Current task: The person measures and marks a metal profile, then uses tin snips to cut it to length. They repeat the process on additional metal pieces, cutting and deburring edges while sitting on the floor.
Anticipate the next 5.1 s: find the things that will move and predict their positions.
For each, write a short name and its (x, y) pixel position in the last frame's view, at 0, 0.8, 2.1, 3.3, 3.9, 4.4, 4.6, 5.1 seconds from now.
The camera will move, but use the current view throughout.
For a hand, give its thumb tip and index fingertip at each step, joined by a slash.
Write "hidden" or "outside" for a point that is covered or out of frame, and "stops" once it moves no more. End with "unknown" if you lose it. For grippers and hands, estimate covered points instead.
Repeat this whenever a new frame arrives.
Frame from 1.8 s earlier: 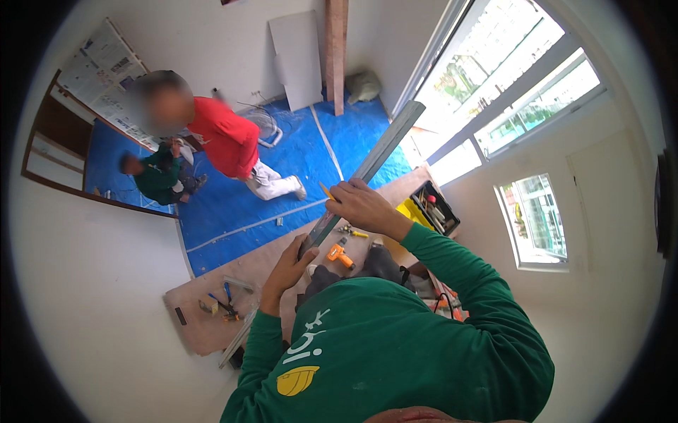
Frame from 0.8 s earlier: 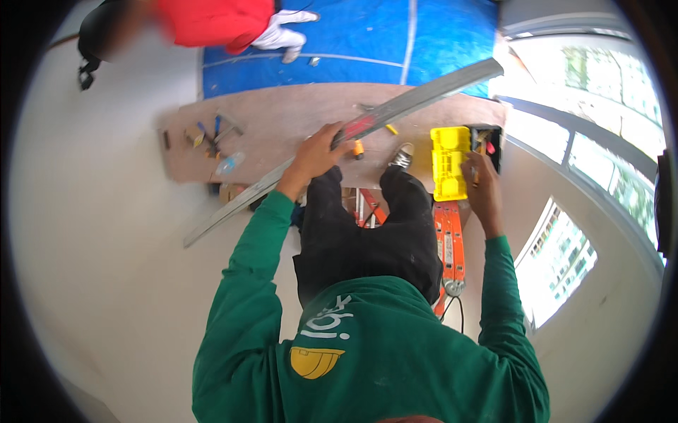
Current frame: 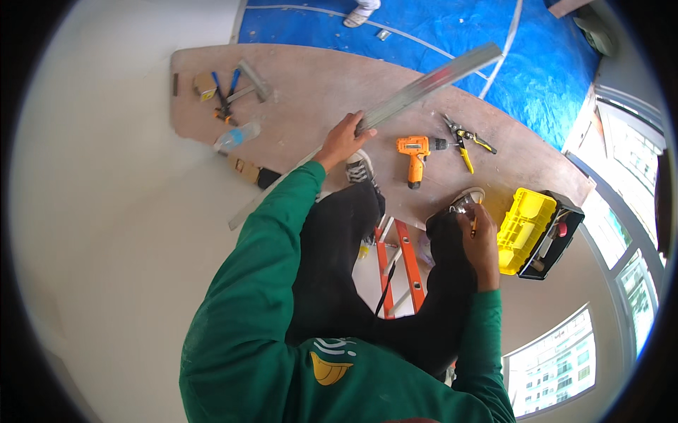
long galvanized metal profile: (373, 118) (376, 100) (374, 105) (395, 85) (388, 90) stops
orange pencil: (474, 224) (511, 157) (384, 67) hidden (395, 92) (406, 97) (411, 98) (417, 97)
metal try square: (246, 92) (246, 92) (304, 112) (380, 95) (377, 94) (377, 93) (376, 94) (373, 98)
left hand: (374, 132)/(360, 112) (380, 108)/(364, 90) (319, 121)/(313, 119) (381, 113)/(380, 97) (381, 114)/(382, 101) (381, 114)/(382, 100) (377, 116)/(377, 103) (378, 118)/(376, 107)
right hand: (462, 215)/(467, 207) (497, 153)/(500, 139) (378, 81)/(384, 85) (410, 90)/(412, 91) (390, 91)/(391, 86) (401, 99)/(401, 99) (403, 98)/(403, 97) (409, 96)/(407, 97)

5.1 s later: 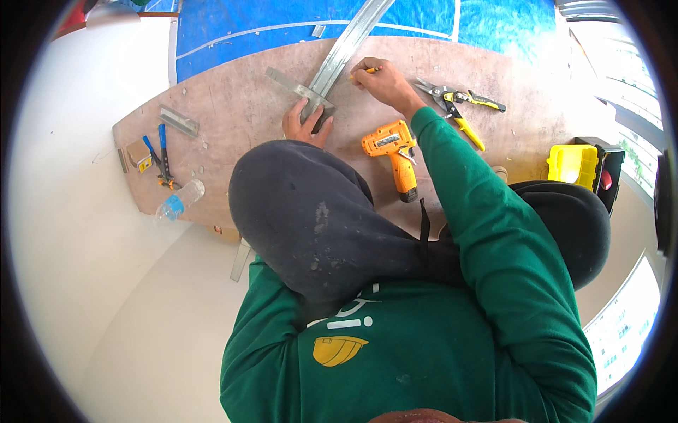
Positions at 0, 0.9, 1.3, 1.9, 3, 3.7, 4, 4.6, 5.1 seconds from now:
long galvanized metal profile: (323, 81) (323, 81) (321, 81) (335, 64) (347, 23) stops
orange pencil: (370, 71) (350, 70) (345, 72) (319, 91) outside outside outside outside outside
metal try square: (303, 92) (303, 91) (301, 89) (295, 89) outside outside stops
left hand: (330, 120)/(321, 107) (329, 117)/(320, 104) (330, 118)/(321, 104) (329, 118)/(321, 104) outside stops
right hand: (357, 73)/(356, 78) (338, 74)/(337, 73) (333, 78)/(333, 75) (317, 95)/(314, 88) outside outside outside outside outside

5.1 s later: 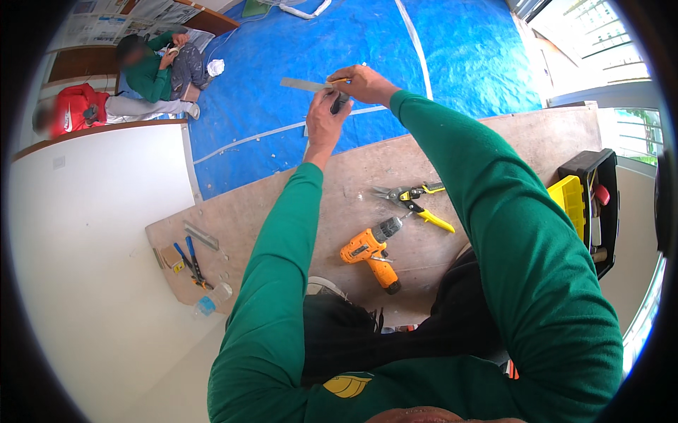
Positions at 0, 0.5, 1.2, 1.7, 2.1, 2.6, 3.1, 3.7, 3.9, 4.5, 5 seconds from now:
long galvanized metal profile: (308, 146) (308, 146) (308, 146) (308, 146) (308, 146) (309, 204) (271, 201) (168, 155) (165, 170) (169, 188) (180, 169)
orange pencil: (341, 81) (339, 82) hidden hidden (507, 200) (513, 218) hidden hidden hidden hidden hidden
metal try square: (314, 87) (313, 85) (315, 107) (482, 152) (491, 186) (490, 197) stops
yellow-handled tin snips: (411, 199) (411, 199) (411, 199) (411, 199) (411, 199) (411, 199) (455, 178) (314, 128) (317, 137) (292, 151) (280, 161)
left hand: (352, 103)/(337, 91) (353, 102)/(339, 90) (322, 104)/(313, 100) (460, 199)/(474, 191) (357, 156)/(365, 133) (346, 141)/(321, 110) (301, 121)/(273, 98) (180, 176)/(160, 160) (186, 190)/(156, 168) (184, 201)/(166, 179) (187, 186)/(192, 168)
right hand: (334, 85)/(330, 81) (335, 85)/(331, 81) (399, 91)/(394, 91) (484, 150)/(464, 145) (485, 216)/(502, 197) (431, 226)/(425, 168) (457, 210)/(464, 183) (380, 161)/(346, 103) (386, 166)/(351, 111) (359, 173)/(320, 114) (345, 187)/(308, 116)

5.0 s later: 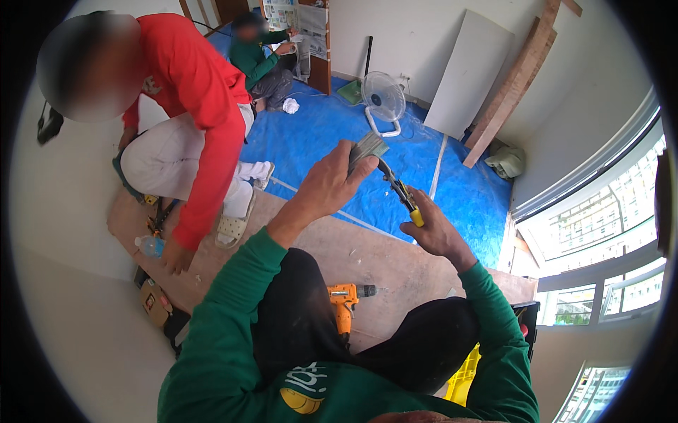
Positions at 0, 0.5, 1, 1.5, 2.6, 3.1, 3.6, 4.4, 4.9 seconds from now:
long galvanized metal profile: (364, 151) (361, 161) (335, 210) (316, 226) (312, 188) (310, 184) (319, 182) (324, 181) (326, 188)
yellow-handled tin snips: (402, 191) (410, 192) (452, 178) (435, 222) (403, 218) (375, 206) stops
left hand: (375, 161)/(354, 155) (368, 176)/(353, 162) (348, 217)/(348, 186) (309, 255)/(306, 234) (314, 210)/(300, 175) (320, 192)/(311, 175) (324, 187)/(317, 192) (330, 188)/(320, 193) (338, 200)/(320, 194)
right hand: (404, 227)/(408, 187) (407, 225)/(411, 195) (436, 208)/(435, 186) (436, 239)/(425, 229) (413, 244)/(413, 223) (389, 234)/(384, 204) (384, 237)/(380, 204) (392, 231)/(384, 207) (386, 234)/(387, 221)

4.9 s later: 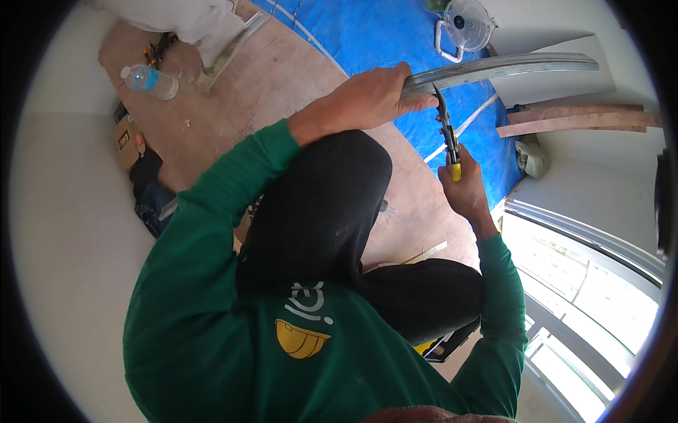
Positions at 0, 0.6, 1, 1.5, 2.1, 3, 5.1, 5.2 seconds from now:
long galvanized metal profile: (417, 85) (406, 89) (408, 92) (405, 93) (399, 88) (396, 88) (392, 113) (393, 112)
yellow-handled tin snips: (448, 135) (444, 143) (438, 137) (433, 128) (431, 124) (432, 119) (429, 142) (429, 143)
left hand: (430, 109)/(401, 85) (427, 109)/(405, 88) (429, 113)/(409, 96) (425, 118)/(411, 88) (409, 112)/(401, 80) (400, 107)/(399, 70) (394, 138)/(398, 75) (395, 138)/(399, 76)
right hand: (444, 168)/(449, 156) (430, 182)/(439, 153) (422, 172)/(436, 141) (421, 158)/(436, 124) (422, 155)/(437, 125) (428, 156)/(439, 119) (421, 152)/(442, 110) (420, 152)/(442, 112)

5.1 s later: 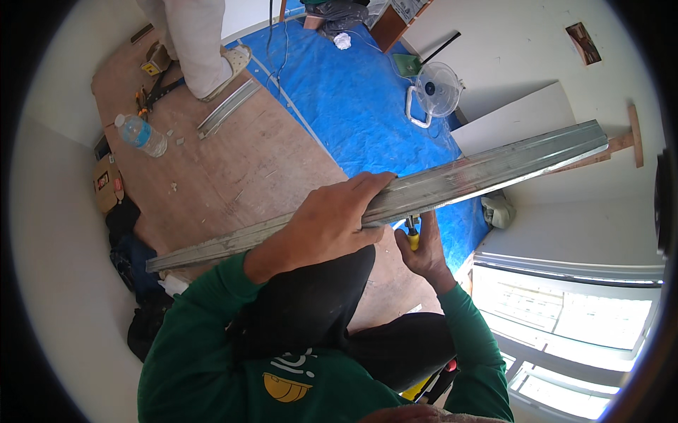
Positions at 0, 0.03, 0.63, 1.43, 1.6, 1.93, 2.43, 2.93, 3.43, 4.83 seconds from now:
long galvanized metal profile: (381, 206) (383, 206) (381, 197) (377, 176) (373, 161) (395, 168) (424, 178) (327, 196) (392, 179) (523, 68)
yellow-handled tin snips: (412, 231) (412, 231) (416, 221) (410, 209) (411, 226) (389, 275) stops
left hand: (382, 227)/(389, 173) (382, 228)/(390, 173) (378, 217)/(390, 168) (371, 199)/(367, 174) (372, 184)/(362, 161) (388, 190)/(380, 156) (412, 197)/(410, 146) (166, 231)/(190, 219) (79, 200)/(96, 177) unknown
right hand: (399, 230)/(419, 193) (399, 230)/(420, 194) (403, 235)/(420, 199) (404, 233)/(412, 217) (405, 258)/(413, 232) (380, 293)/(401, 266) (571, 154)/(553, 132) (530, 138)/(524, 135) (568, 158)/(563, 153) (571, 190)/(558, 141)

